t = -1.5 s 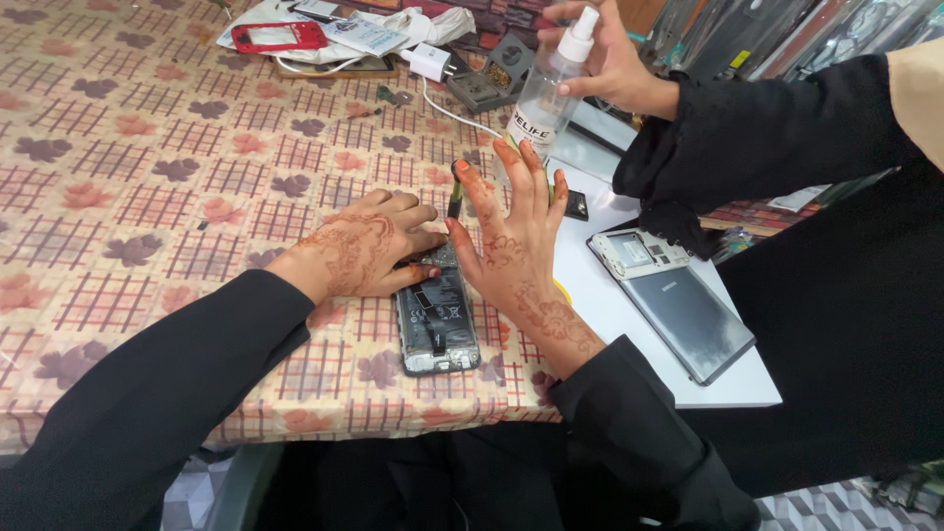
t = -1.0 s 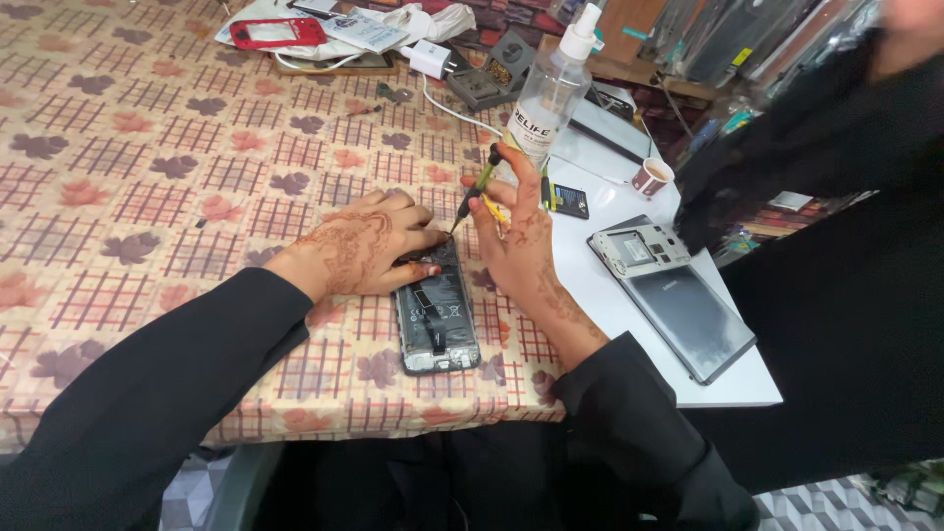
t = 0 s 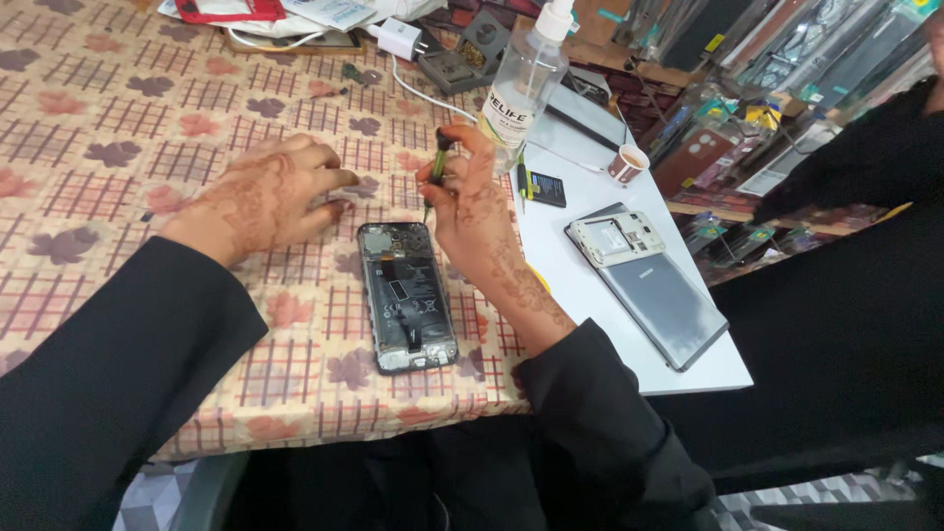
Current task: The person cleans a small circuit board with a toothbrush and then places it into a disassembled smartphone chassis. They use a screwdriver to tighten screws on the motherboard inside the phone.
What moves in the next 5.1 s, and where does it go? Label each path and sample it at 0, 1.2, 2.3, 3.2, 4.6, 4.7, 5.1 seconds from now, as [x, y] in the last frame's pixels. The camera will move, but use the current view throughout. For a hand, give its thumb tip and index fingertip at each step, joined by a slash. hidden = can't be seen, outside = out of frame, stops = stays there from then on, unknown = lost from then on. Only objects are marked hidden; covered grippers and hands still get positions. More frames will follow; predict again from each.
green and black precision screwdriver: [435, 171] [454, 176] [397, 187] [390, 193] [472, 207] stops
left hand: [336, 212]/[348, 182] [317, 216]/[311, 188] [322, 222]/[314, 201] [310, 194]/[312, 180] [316, 207]/[313, 194] stops
right hand: [429, 186]/[448, 130] [446, 180]/[485, 142] [405, 198]/[426, 172] [398, 202]/[412, 177] [471, 212]/[495, 176] stops

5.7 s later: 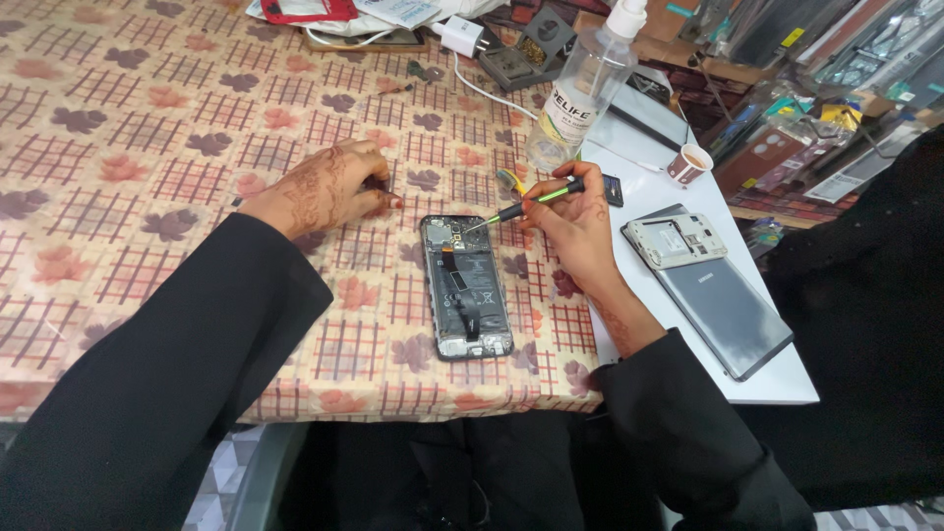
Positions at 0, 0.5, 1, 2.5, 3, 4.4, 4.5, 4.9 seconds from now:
green and black precision screwdriver: [531, 204] [532, 202] [532, 203] [560, 190] [564, 180] [522, 188] stops
small metal connector bracket: [386, 190] [389, 192] [391, 191] [458, 240] stops
left hand: [392, 206]/[379, 186] [389, 204]/[383, 183] [392, 206]/[383, 185] [419, 247]/[461, 237] [419, 239]/[453, 229] [426, 231]/[454, 225] [425, 235]/[454, 226] [419, 236]/[450, 230]
right hand: [532, 204]/[557, 172] [533, 201]/[560, 173] [533, 200]/[557, 176] [560, 178]/[599, 177] [551, 184]/[602, 163] [518, 190]/[563, 161] stops

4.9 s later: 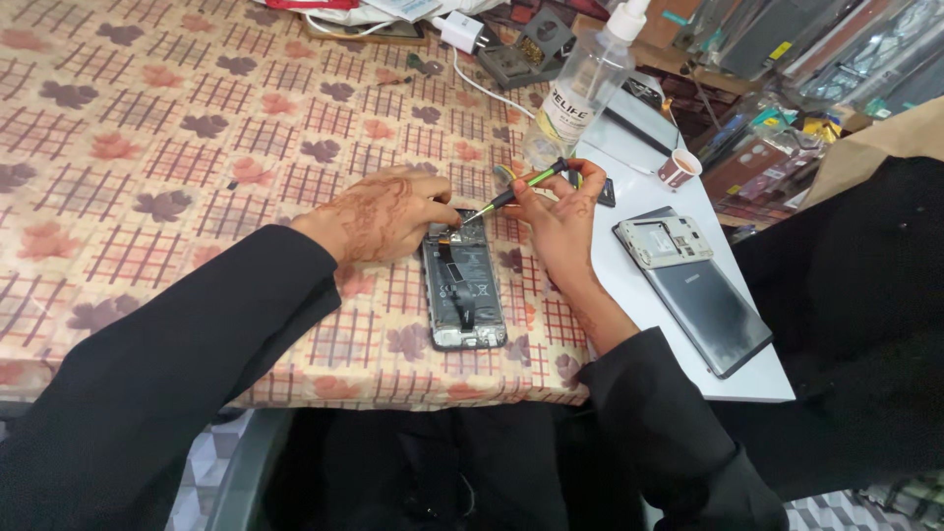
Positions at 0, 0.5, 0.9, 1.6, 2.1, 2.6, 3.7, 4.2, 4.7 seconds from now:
right hand: [521, 185]/[564, 163] [528, 183]/[575, 158] [525, 187]/[571, 163] [529, 186]/[571, 164] [527, 186]/[573, 163] [514, 200]/[569, 161] [488, 213]/[546, 154] [489, 207]/[552, 147] [490, 207]/[550, 145]

